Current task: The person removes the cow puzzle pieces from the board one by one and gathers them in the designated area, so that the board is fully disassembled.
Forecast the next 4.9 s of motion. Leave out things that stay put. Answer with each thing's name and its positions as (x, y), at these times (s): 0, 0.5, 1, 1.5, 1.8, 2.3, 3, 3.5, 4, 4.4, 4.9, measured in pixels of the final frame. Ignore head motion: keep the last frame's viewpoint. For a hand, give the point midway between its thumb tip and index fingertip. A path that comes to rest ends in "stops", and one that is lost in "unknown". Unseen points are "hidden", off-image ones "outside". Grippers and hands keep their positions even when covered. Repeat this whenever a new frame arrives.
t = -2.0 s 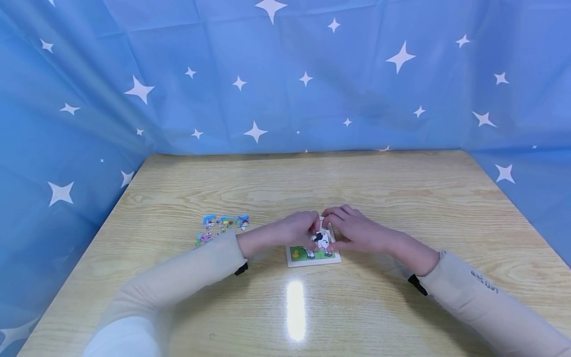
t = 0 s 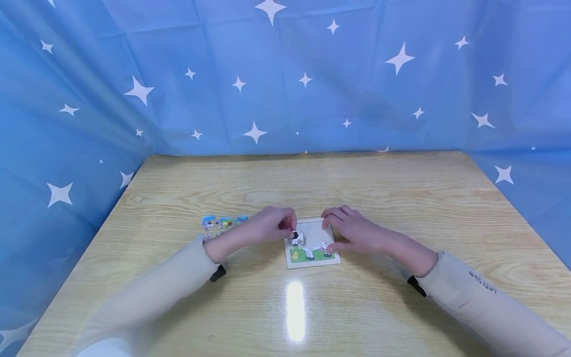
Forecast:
black-and-white cow body puzzle piece: (298, 238) (283, 236) (271, 236) (261, 238) (252, 237) (244, 237) (237, 238) stops
left hand: (300, 234) (288, 233) (276, 232) (264, 233) (257, 232) (249, 233) (242, 234) stops

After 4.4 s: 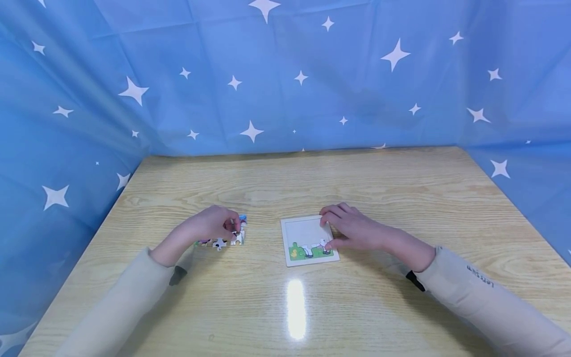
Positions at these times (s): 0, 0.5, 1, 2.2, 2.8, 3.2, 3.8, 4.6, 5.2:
left hand: (242, 237) (242, 236) (252, 233) (283, 241) (292, 247) (298, 251) stops

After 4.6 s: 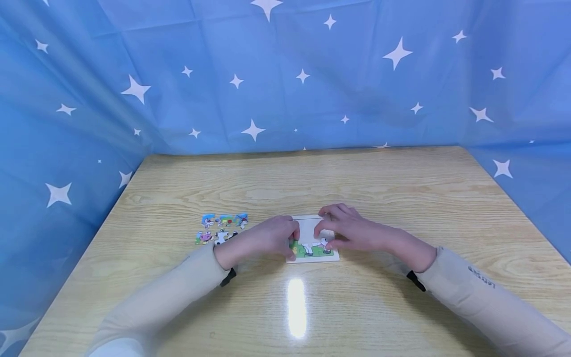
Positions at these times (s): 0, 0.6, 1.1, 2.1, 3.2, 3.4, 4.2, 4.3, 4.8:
green and yellow corner puzzle piece: (296, 250) (297, 250) (297, 250) (284, 255) (244, 250) (237, 252) (211, 250) (209, 251) (198, 252)
left hand: (301, 252) (301, 251) (302, 250) (291, 247) (251, 242) (244, 242) (217, 241) (214, 242) (203, 245)

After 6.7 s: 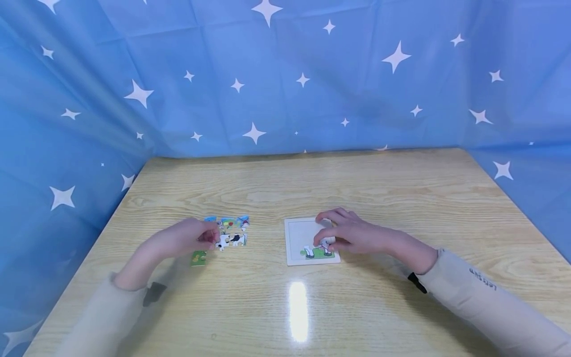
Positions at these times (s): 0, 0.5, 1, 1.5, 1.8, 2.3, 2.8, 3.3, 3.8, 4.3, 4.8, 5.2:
left hand: (221, 248) (246, 246) (264, 247) (278, 247) (288, 251) (301, 255) (308, 255) (313, 256) (313, 257) (313, 257) (314, 253) (312, 250)

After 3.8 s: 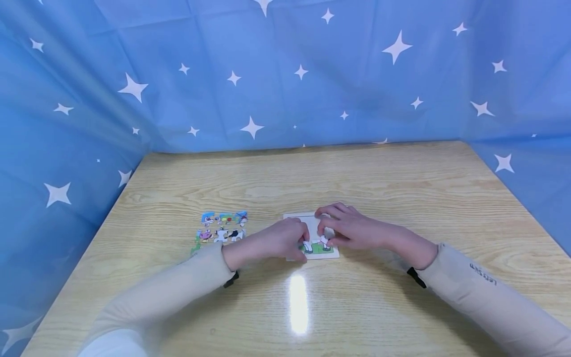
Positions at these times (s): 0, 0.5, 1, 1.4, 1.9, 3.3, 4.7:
cow front legs and grass puzzle piece: (311, 248) (311, 246) (312, 249) (309, 249) (298, 248) (259, 247) (225, 252)
left hand: (312, 253) (312, 252) (313, 248) (311, 246) (301, 244) (261, 245) (228, 249)

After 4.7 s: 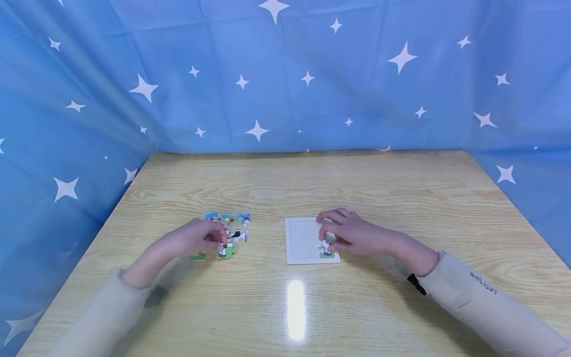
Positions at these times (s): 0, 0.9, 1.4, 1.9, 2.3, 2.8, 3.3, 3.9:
left hand: (230, 249) (223, 251) (222, 251) (225, 249) (237, 251) (252, 251) (273, 250) (297, 251)
right hand: (334, 246) (333, 245) (333, 246) (333, 246) (334, 246) (334, 241) (334, 238) (333, 232)

